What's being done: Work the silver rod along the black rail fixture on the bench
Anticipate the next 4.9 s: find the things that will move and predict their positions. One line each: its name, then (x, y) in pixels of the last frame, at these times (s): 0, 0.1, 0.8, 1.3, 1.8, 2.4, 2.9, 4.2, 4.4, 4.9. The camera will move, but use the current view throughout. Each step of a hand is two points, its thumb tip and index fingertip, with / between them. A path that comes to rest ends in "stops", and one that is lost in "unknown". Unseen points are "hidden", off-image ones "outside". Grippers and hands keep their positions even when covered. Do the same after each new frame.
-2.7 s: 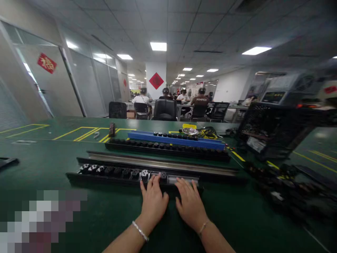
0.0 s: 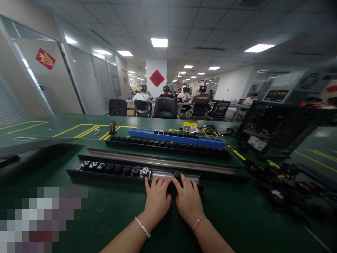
black socket module: (177, 175) (177, 175) (178, 175) (185, 176) (190, 176) (193, 177) (197, 177) (209, 178) (211, 179) (240, 180)
right hand: (179, 193)/(172, 178) (180, 192)/(173, 178) (181, 192)/(174, 178) (187, 192)/(180, 179) (188, 191)/(185, 180) (191, 191)/(187, 177) (194, 190)/(191, 178) (201, 188)/(203, 178) (204, 189)/(206, 179) (228, 185)/(231, 178)

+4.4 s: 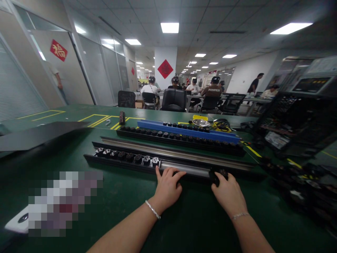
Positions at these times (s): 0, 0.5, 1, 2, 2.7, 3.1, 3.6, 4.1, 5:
black socket module: (223, 174) (255, 177) hidden hidden hidden hidden hidden hidden hidden
white-faced socket module: (155, 162) (155, 162) (155, 162) (155, 162) (160, 161) (160, 161) (161, 162) (164, 162) (167, 162)
left hand: (178, 184)/(186, 173) (177, 184)/(186, 173) (172, 180)/(180, 171) (168, 175)/(167, 162) (168, 177)/(169, 165) (165, 177)/(167, 165) (164, 177)/(165, 163) (165, 177)/(169, 163) (167, 177)/(171, 164)
right hand: (215, 182)/(217, 173) (242, 181)/(245, 174) (262, 188)/(265, 188) (196, 180)/(195, 169) (198, 182)/(195, 174) (199, 183)/(195, 173) stops

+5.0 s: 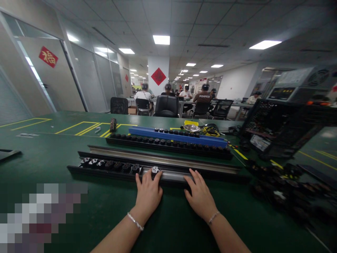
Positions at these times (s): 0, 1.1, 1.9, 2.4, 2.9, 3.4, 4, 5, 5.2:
white-faced socket module: (155, 170) (160, 172) (163, 172) (164, 172) (166, 172) (170, 173) (175, 174) (180, 175) (182, 175)
left hand: (157, 186)/(161, 172) (159, 187)/(165, 174) (160, 188)/(167, 175) (158, 187)/(160, 173) (159, 187)/(162, 174) (162, 187)/(167, 176) (166, 191)/(172, 179) stops

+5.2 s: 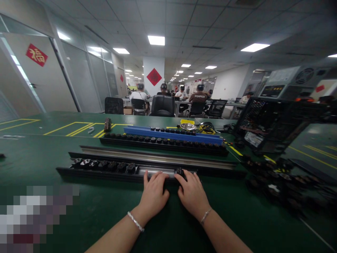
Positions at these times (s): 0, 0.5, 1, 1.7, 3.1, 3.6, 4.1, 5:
white-faced socket module: (179, 171) (183, 171) (188, 171) (190, 171) (201, 171) (236, 174) hidden hidden
left hand: (163, 190)/(170, 178) (162, 190)/(169, 178) (162, 190)/(170, 178) (162, 189)/(170, 178) (162, 189)/(169, 178) (162, 189)/(169, 178) (159, 185)/(166, 177) (137, 166)/(131, 162)
right hand: (182, 186)/(175, 175) (185, 185)/(179, 175) (185, 179)/(183, 176) (187, 177)/(184, 175) (200, 174)/(201, 168) (228, 175)/(233, 174) (238, 180)/(243, 177) (186, 183)/(184, 172)

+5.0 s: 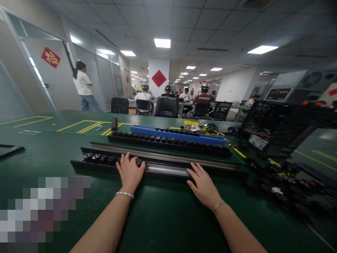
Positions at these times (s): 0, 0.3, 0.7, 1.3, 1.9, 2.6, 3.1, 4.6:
black socket module: (139, 162) (139, 162) (140, 163) (142, 164) (144, 164) (146, 163) (147, 164) (153, 164)
left hand: (142, 162)/(137, 159) (142, 163)/(138, 160) (143, 163)/(140, 160) (144, 163)/(142, 160) (144, 163)/(141, 156) (147, 163)/(144, 157) (148, 165)/(145, 158) (154, 166)/(150, 161)

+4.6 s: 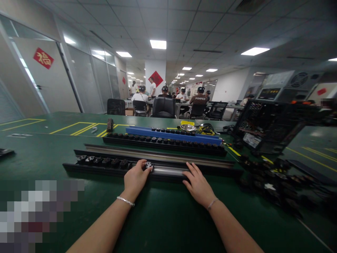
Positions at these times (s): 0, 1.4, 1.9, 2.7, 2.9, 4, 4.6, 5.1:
black socket module: (148, 165) (155, 166) (157, 166) (161, 167) (162, 168) (167, 168) (168, 168) (171, 169)
left hand: (150, 167)/(146, 162) (154, 170)/(152, 164) (155, 171)/(155, 166) (159, 174)/(159, 167) (160, 175)/(160, 167) (162, 178)/(163, 166) stops
right hand: (185, 180)/(182, 174) (185, 180)/(183, 174) (185, 180)/(182, 174) (184, 180)/(182, 173) (185, 181)/(182, 172) (177, 182)/(169, 174) (178, 184)/(171, 174) (180, 184)/(173, 175)

